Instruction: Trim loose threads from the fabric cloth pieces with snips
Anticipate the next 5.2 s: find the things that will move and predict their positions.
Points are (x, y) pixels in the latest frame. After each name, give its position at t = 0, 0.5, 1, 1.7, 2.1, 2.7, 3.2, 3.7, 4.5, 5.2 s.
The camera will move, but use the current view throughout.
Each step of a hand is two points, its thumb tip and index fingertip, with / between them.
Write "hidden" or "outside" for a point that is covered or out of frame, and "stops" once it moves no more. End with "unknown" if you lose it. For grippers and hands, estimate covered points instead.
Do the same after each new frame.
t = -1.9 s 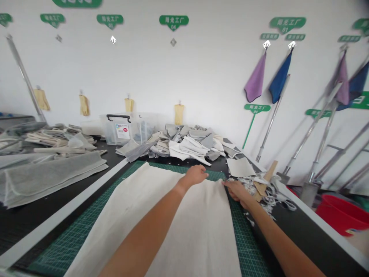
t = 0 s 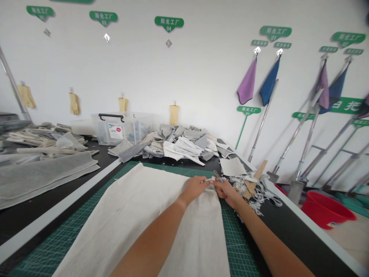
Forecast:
blue thread snips: (218, 177) (218, 177) (220, 175) (220, 175) (220, 176) (220, 177) (219, 178) (218, 177) (209, 180) (208, 177)
left hand: (209, 182)/(208, 186) (208, 182)/(208, 184) (206, 178)/(206, 181) (203, 176)/(204, 179) (211, 181)/(210, 180) (210, 181)/(208, 182) (211, 181)/(210, 183) (210, 179)/(209, 180) (207, 175)/(208, 178) (207, 176)/(207, 177)
right hand: (212, 183)/(218, 184) (211, 181)/(216, 181) (213, 179)/(220, 182) (214, 179)/(217, 180) (212, 179)/(216, 182) (213, 179)/(213, 181) (212, 181)/(213, 181) (211, 179)/(212, 179) (210, 178)/(210, 186) (210, 178)/(210, 185)

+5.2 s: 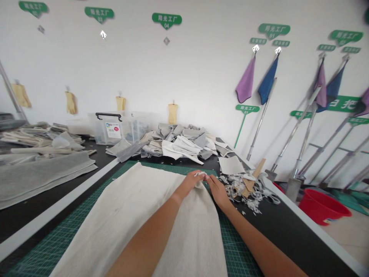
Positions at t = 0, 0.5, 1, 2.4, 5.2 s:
white cloth piece: (149, 216) (149, 216) (149, 215) (147, 213) (170, 135)
left hand: (205, 175)/(206, 176) (205, 175)/(206, 178) (206, 173)/(206, 175) (203, 175)/(203, 173) outside/(28, 74)

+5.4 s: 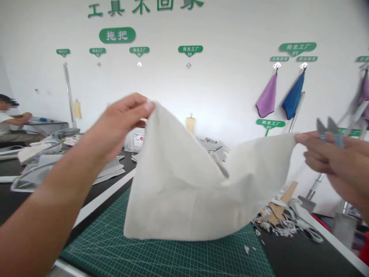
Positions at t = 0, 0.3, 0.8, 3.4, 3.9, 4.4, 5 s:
white cloth piece: (193, 191) (205, 240) (200, 229) (108, 171) (106, 163) (105, 162) (103, 160)
blue thread snips: (331, 133) (247, 176) (225, 206) (213, 193) (198, 177) (197, 183) (198, 185)
stack of light grey fabric: (49, 175) (49, 175) (49, 175) (69, 174) (67, 167) stops
left hand: (155, 108)/(155, 116) (238, 205)/(235, 207) (209, 180)/(209, 184) (109, 184)/(110, 178) (108, 170)/(107, 167) unknown
right hand: (288, 142)/(288, 146) (230, 174)/(231, 179) (213, 210)/(214, 215) (206, 193)/(205, 200) (193, 177)/(192, 185) (191, 182)/(192, 191) (192, 184)/(192, 193)

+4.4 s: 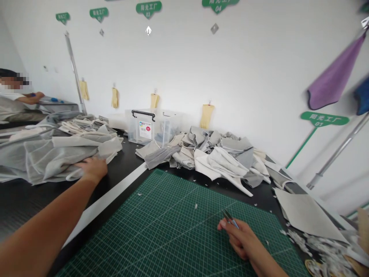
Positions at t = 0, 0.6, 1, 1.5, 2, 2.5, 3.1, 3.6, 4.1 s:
blue thread snips: (232, 221) (235, 227) (236, 227) (273, 276) outside outside outside outside outside
grey cloth piece: (160, 156) (160, 152) (153, 111) outside outside outside outside outside outside
right hand: (222, 218)/(220, 229) (226, 225)/(223, 236) (226, 225)/(221, 235) outside/(245, 262) outside outside outside outside outside

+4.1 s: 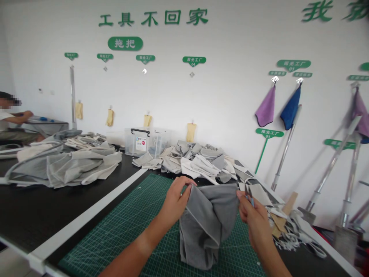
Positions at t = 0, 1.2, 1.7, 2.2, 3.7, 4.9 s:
blue thread snips: (249, 195) (343, 156) outside (352, 153) (191, 196) (188, 195)
grey cloth piece: (205, 223) (261, 224) (248, 188) (231, 215) (192, 266) (191, 264)
left hand: (190, 185)/(196, 186) (198, 218)/(196, 227) (169, 136)/(175, 132) (176, 137)/(176, 140) (182, 195)/(180, 201) (181, 190)/(182, 192)
right hand: (239, 193)/(240, 202) (304, 155)/(316, 165) (349, 149)/outside (324, 157)/(335, 174) (185, 196)/(184, 197) (186, 194)/(185, 195)

